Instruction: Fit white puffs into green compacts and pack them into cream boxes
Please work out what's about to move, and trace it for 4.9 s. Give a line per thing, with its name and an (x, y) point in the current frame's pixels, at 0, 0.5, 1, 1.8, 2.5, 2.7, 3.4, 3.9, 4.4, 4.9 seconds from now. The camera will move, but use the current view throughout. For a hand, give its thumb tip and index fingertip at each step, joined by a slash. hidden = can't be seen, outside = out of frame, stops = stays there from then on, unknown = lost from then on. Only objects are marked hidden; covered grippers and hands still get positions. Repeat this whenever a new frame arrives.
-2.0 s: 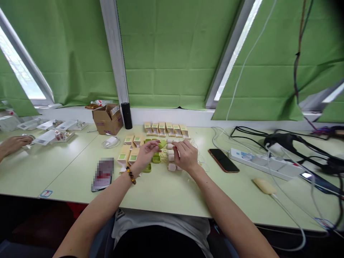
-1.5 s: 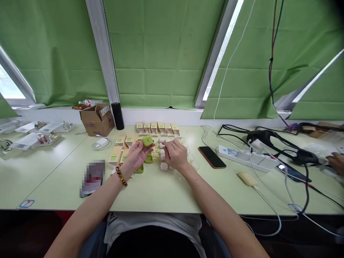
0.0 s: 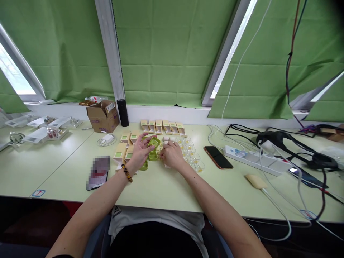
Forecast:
green compact: (154, 143) (155, 143) (155, 144) (155, 143) (158, 143) (158, 144) (160, 146) stops
small yellow ring: hidden hidden hidden (169, 141) (165, 141) (164, 142) (162, 145) hidden hidden hidden
left hand: (155, 147)/(148, 135) (157, 147)/(150, 135) (157, 147)/(150, 135) (156, 145)/(152, 137) (156, 145)/(158, 138) (156, 145)/(158, 138) (158, 148)/(160, 140) (160, 149)/(161, 142) stops
right hand: (163, 155)/(163, 157) (164, 157)/(164, 158) (164, 156)/(164, 158) (172, 138)/(172, 139) (168, 141)/(168, 140) (167, 143)/(166, 140) (165, 146)/(161, 145) (163, 147)/(160, 148) (163, 147)/(161, 150) (161, 149)/(159, 151)

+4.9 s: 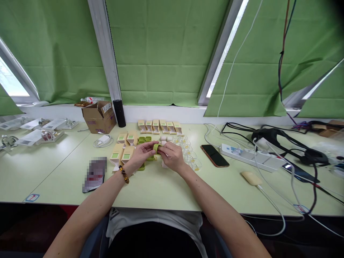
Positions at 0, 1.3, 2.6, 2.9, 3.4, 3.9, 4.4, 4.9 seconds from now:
left hand: (156, 152)/(158, 143) (157, 151)/(151, 143) (155, 146)/(153, 149) (154, 145)/(153, 145) (152, 147)/(152, 141) (157, 151)/(157, 141) stops
right hand: (159, 149)/(156, 151) (161, 150)/(160, 146) (158, 151)/(157, 143) (158, 151)/(158, 142) (160, 151)/(158, 137) (159, 151)/(156, 146) stops

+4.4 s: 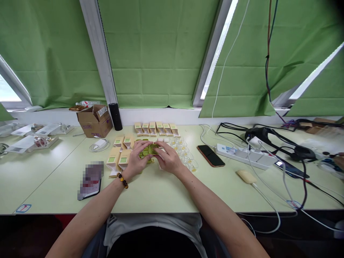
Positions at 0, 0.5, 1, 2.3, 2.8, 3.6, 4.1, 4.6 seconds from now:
green compact: (153, 149) (153, 149) (153, 149) (161, 143) (163, 144) (147, 144) (141, 142) (141, 142)
white puff: (162, 166) (162, 166) (162, 166) (162, 166) (162, 166) (162, 166) (163, 165) (155, 155)
left hand: (153, 154)/(153, 143) (153, 153)/(153, 143) (153, 154)/(153, 142) (146, 148)/(146, 138) (147, 150)/(150, 144) (148, 147)/(148, 141) (137, 142)/(142, 141) (137, 142)/(141, 141)
right hand: (156, 154)/(152, 151) (156, 154)/(151, 150) (157, 154)/(151, 152) (163, 146)/(158, 138) (169, 140)/(157, 142) (161, 141)/(157, 148) (164, 168)/(164, 162) (157, 159)/(156, 153)

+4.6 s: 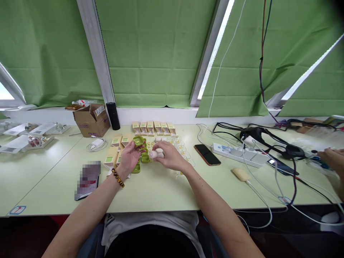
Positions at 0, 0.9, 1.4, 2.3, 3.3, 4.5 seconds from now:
green compact: (139, 141) (142, 144) (144, 143) (145, 146) (147, 149) (145, 145)
white puff: (153, 154) (161, 139) (159, 143) (153, 147) (154, 147) (150, 146)
left hand: (135, 141)/(139, 141) (140, 144)/(143, 140) (144, 147)/(144, 138) (149, 151)/(148, 141) (150, 155)/(147, 144) (149, 150)/(148, 141)
right hand: (154, 158)/(154, 153) (166, 139)/(160, 139) (163, 143)/(157, 138) (151, 149)/(153, 145) (152, 147)/(153, 148) (151, 148)/(151, 152)

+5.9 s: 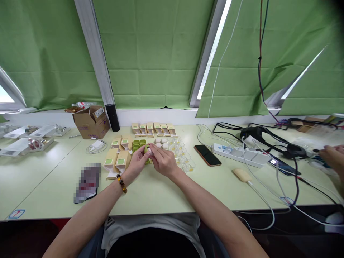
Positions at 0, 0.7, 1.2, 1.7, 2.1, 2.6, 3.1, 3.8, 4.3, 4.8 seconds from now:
green compact: (146, 150) (147, 150) (145, 152) (145, 153) (147, 152) (144, 150) (143, 149) stops
white puff: (149, 150) (149, 149) (148, 151) (148, 152) (150, 151) (144, 146) (142, 145) stops
clear plastic case: hidden hidden hidden hidden hidden (178, 173) (180, 169) (160, 140) (156, 148) (158, 147)
left hand: (151, 151)/(152, 145) (150, 151)/(151, 143) (152, 152)/(153, 147) (151, 151)/(152, 149) (150, 152)/(152, 149) (141, 145)/(145, 143) (138, 145)/(143, 143) stops
right hand: (151, 155)/(148, 146) (151, 155)/(147, 144) (151, 156)/(146, 145) (150, 155)/(147, 145) (151, 155)/(148, 144) (159, 146)/(158, 139) (185, 170)/(183, 168) (165, 142)/(167, 142) (158, 153)/(160, 149) (165, 150)/(160, 145)

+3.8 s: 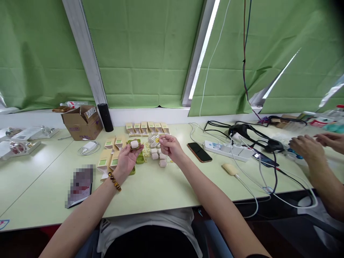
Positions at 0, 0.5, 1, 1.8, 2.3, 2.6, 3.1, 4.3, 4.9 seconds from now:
green compact: (134, 148) (135, 148) (135, 149) (136, 149) (136, 145) (139, 147) (143, 148) (147, 148) (147, 148)
clear plastic case: (154, 140) (151, 148) (153, 147) (156, 144) (151, 147) (149, 149) stops
left hand: (131, 144)/(134, 143) (131, 144)/(134, 144) (132, 144)/(134, 144) (132, 145)/(135, 143) (140, 149)/(135, 138) (144, 152)/(136, 139) (145, 154)/(140, 140) (143, 149)/(141, 145) (143, 149)/(143, 144)
right hand: (160, 141)/(161, 142) (152, 152)/(154, 148) (159, 149)/(155, 145) (154, 147)/(157, 139) (152, 151)/(149, 141) (149, 154)/(149, 143) (145, 156)/(147, 146) (144, 156)/(152, 145) (146, 155)/(150, 144)

